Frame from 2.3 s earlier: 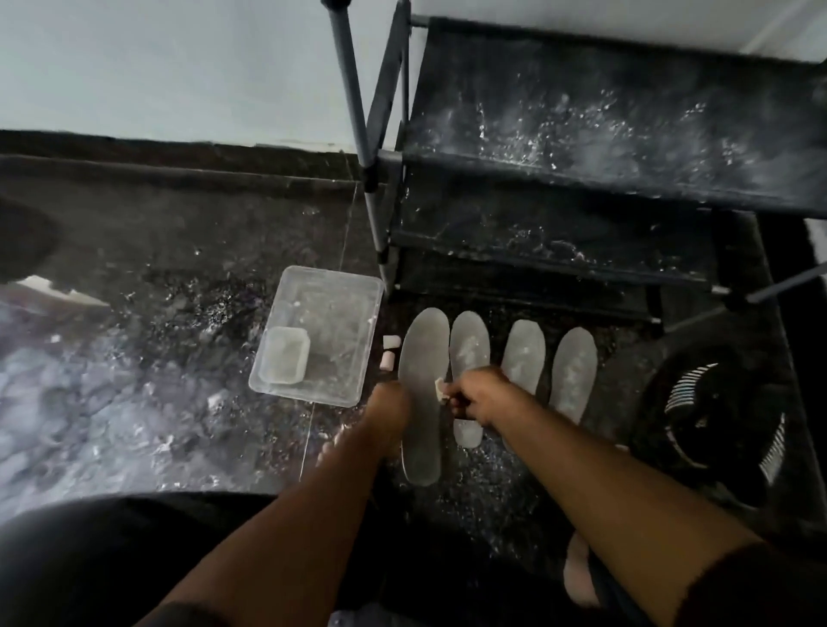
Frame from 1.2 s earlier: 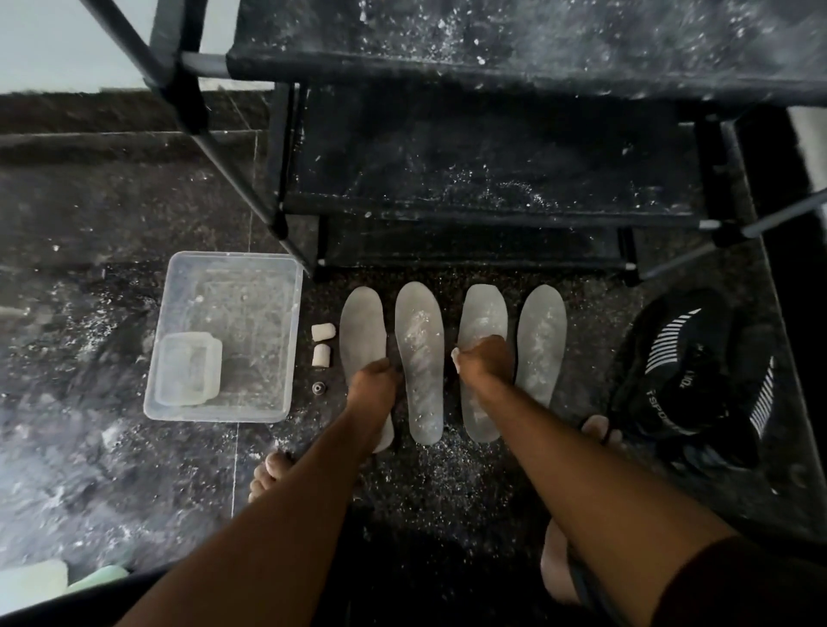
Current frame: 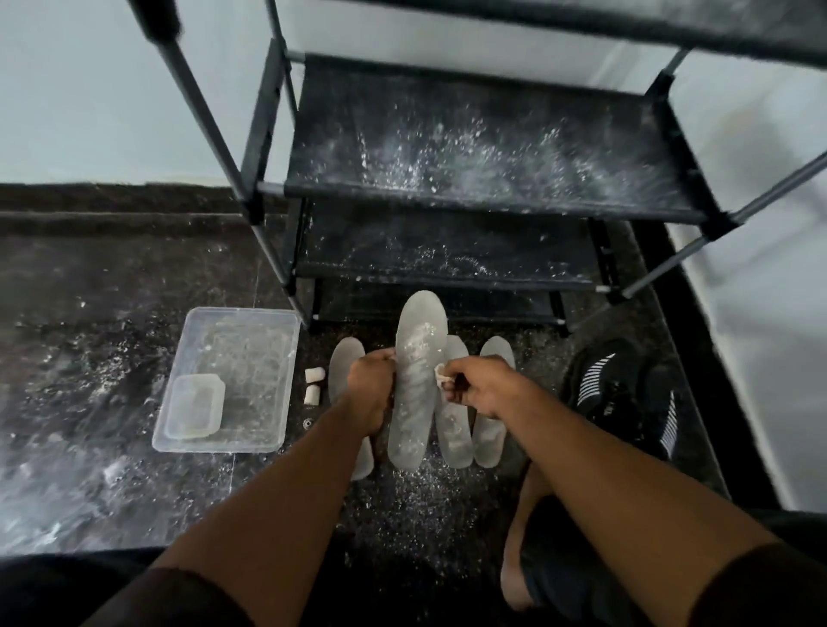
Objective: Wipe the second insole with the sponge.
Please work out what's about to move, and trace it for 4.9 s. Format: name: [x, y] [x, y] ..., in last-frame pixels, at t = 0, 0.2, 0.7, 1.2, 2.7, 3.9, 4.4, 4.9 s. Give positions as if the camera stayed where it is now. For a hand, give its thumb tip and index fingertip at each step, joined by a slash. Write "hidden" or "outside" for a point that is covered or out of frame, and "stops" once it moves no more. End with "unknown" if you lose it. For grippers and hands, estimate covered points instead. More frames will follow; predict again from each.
grey insole with powder streaks: [416, 380] [431, 374] [479, 392] [444, 481] [396, 377] [430, 383] [431, 387] [414, 376]
small white sponge: [442, 376] [462, 367] [537, 376] [591, 524] outside [372, 586] [391, 546] outside
left hand: [395, 365]/[416, 365] [404, 355]/[432, 353] [454, 361]/[489, 351] [383, 427]/[490, 438] [341, 332]/[479, 398] [377, 337]/[501, 399] [382, 346]/[498, 408] [367, 336]/[493, 398]
right hand: [444, 376]/[441, 374] [463, 368]/[460, 368] [535, 369]/[535, 368] [602, 527]/[583, 469] outside/[399, 618] [367, 586]/[359, 565] [392, 555]/[387, 527] outside/[342, 607]

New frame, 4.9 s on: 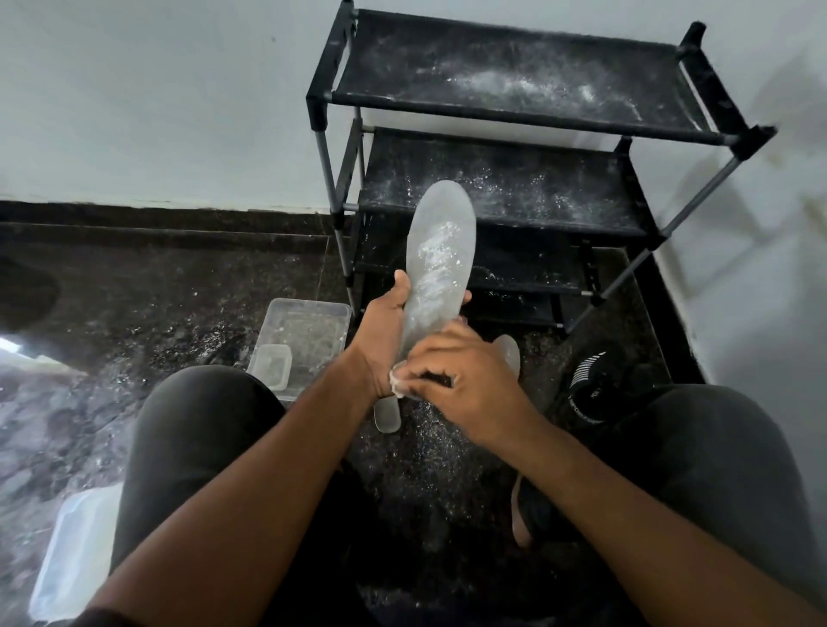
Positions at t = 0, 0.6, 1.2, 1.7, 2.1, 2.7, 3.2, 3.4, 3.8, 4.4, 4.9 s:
grey insole with powder streaks: [433, 290] [430, 284] [435, 285] [443, 289] [444, 288] [453, 291] [451, 302] [462, 312] [462, 314] [457, 305] [452, 303]
small white sponge: [398, 380] [408, 383] [417, 358] [434, 339] [415, 355] [448, 331] [433, 359] [454, 318] [435, 356] [428, 341] [411, 366]
left hand: [410, 271]/[474, 304] [407, 267]/[474, 301] [410, 270]/[474, 304] [418, 274]/[478, 301] [419, 273]/[474, 303] [426, 274]/[480, 300] [426, 277]/[478, 308] [439, 283]/[487, 310] [442, 286]/[487, 314] [435, 282]/[482, 310] [430, 279]/[479, 307]
right hand: [396, 383]/[395, 373] [406, 385]/[407, 377] [413, 363]/[414, 355] [431, 341]/[433, 332] [411, 355]/[409, 350] [441, 335]/[444, 329] [428, 360]/[432, 354] [449, 317]/[449, 309] [425, 356]/[431, 357] [424, 341]/[426, 335] [410, 362]/[413, 357]

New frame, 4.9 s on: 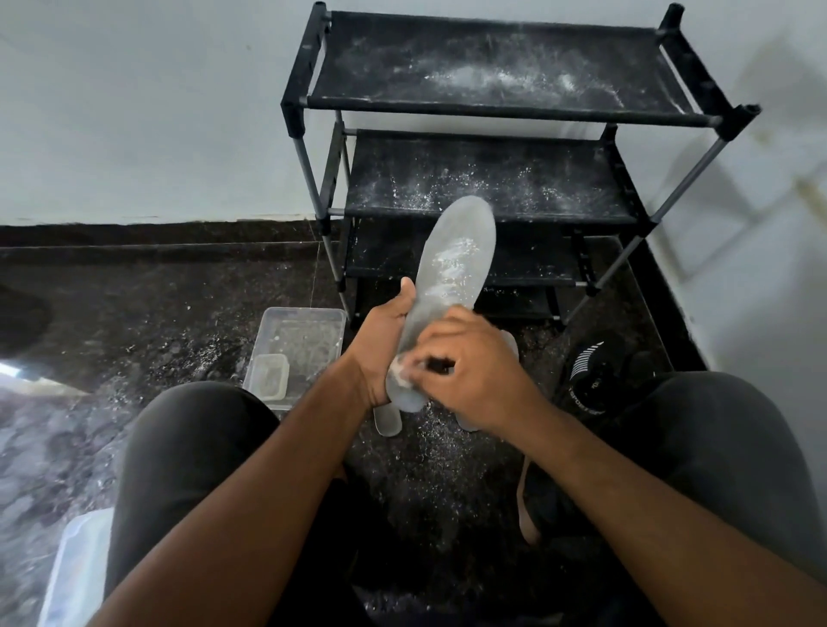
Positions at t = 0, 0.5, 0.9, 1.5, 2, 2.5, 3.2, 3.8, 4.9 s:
grey insole with powder streaks: [441, 304] [444, 303] [439, 302] [430, 292] [438, 293] [429, 291] [447, 320] [443, 323] [451, 338]
small white sponge: [401, 371] [408, 352] [406, 377] [389, 382] [399, 357] [401, 383] [439, 337] [445, 340] [452, 299]
left hand: [417, 281]/[468, 307] [420, 281]/[466, 307] [414, 279]/[468, 306] [404, 274]/[456, 297] [407, 276]/[459, 297] [402, 273]/[457, 296] [430, 286]/[481, 314] [432, 287]/[471, 321] [441, 302]/[476, 334]
right hand: [400, 367]/[402, 362] [403, 358]/[405, 351] [402, 388]/[402, 381] [389, 380]/[389, 376] [399, 353]/[401, 354] [397, 385]/[399, 378] [436, 342]/[443, 340] [442, 344]/[443, 340] [450, 307]/[449, 305]

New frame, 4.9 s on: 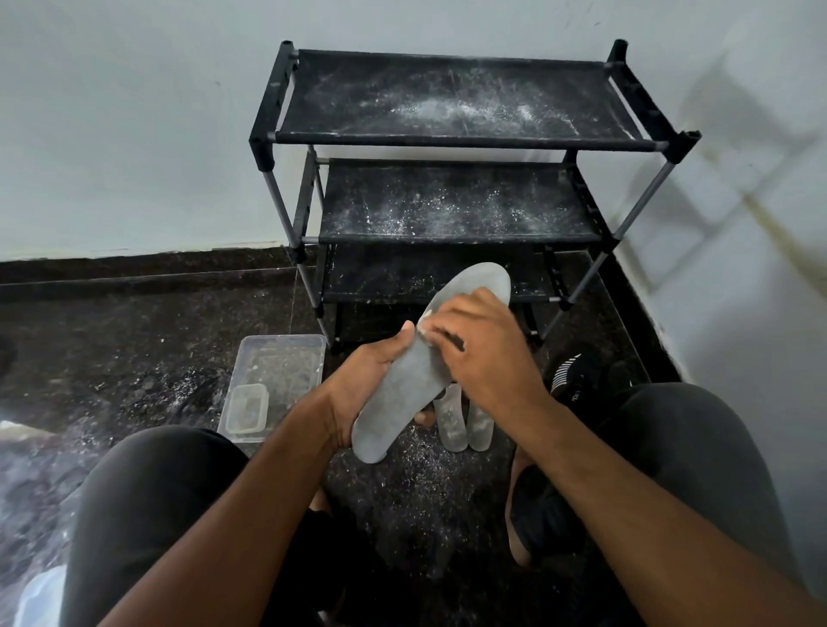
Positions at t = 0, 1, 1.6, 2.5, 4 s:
grey insole with powder streaks: [426, 362] [422, 357] [418, 351] [420, 342] [429, 354]
small white sponge: [425, 324] [391, 368] [431, 339] [432, 347] [395, 375]
left hand: [415, 327]/[450, 357] [414, 323]/[452, 350] [405, 319]/[451, 340] [398, 320]/[437, 336] [412, 326]/[445, 351]
right hand: [423, 332]/[422, 330] [390, 374]/[390, 372] [427, 340]/[427, 334] [426, 352]/[429, 348] [396, 378]/[396, 378]

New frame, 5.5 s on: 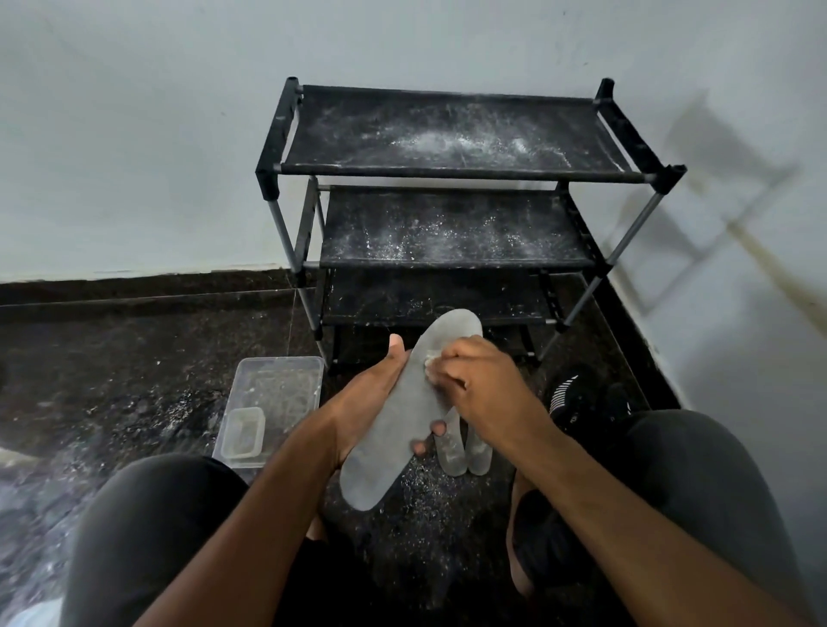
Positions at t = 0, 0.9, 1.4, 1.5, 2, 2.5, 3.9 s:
small white sponge: [432, 366] [419, 372] [454, 341] [424, 374] [463, 352] [436, 384] [476, 334]
left hand: [406, 332]/[463, 370] [425, 348]/[467, 397] [428, 353]/[467, 395] [423, 347]/[464, 385] [415, 344]/[455, 386] [415, 348]/[450, 388] [430, 357]/[460, 379]
right hand: [430, 376]/[427, 376] [423, 374]/[417, 371] [457, 338]/[456, 343] [428, 377]/[427, 375] [459, 352]/[458, 351] [440, 385]/[439, 384] [476, 333]/[473, 332]

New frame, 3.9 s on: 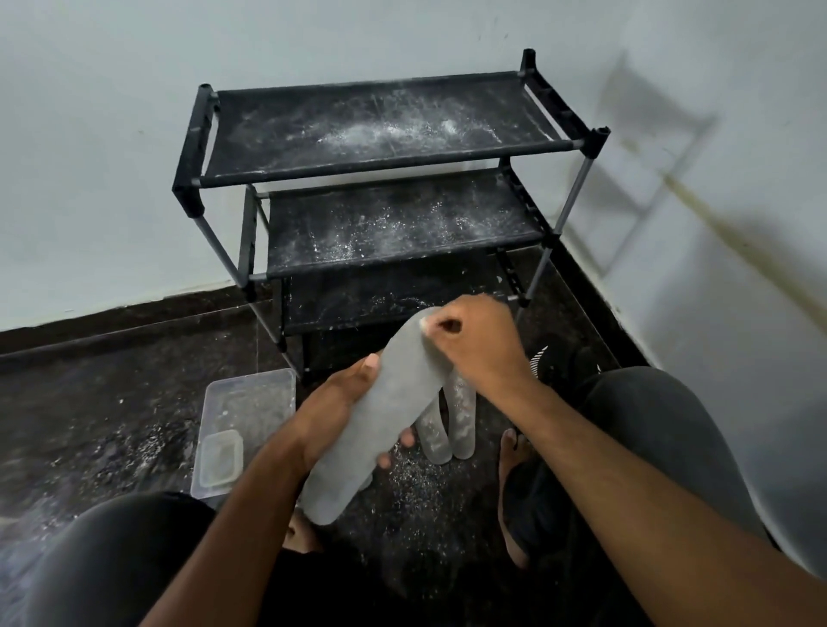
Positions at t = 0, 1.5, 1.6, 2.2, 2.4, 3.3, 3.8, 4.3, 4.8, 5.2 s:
small white sponge: [425, 324] [420, 328] [408, 340] [440, 326] [416, 367] [384, 375] [423, 326] [390, 373] [403, 347] [382, 368]
left hand: [379, 355]/[415, 372] [381, 355]/[412, 366] [381, 353]/[410, 368] [372, 351]/[410, 367] [368, 348]/[402, 366] [372, 347]/[400, 381] [381, 355]/[411, 391] [374, 355]/[403, 386] [366, 347]/[397, 373] [371, 349]/[400, 382]
right hand: [425, 324]/[422, 323] [425, 326]/[419, 326] [410, 341]/[404, 341] [436, 323]/[438, 327] [415, 367]/[418, 368] [381, 377]/[383, 381] [428, 326]/[426, 330] [391, 374]/[390, 377] [409, 343]/[401, 341] [388, 368]/[385, 374]

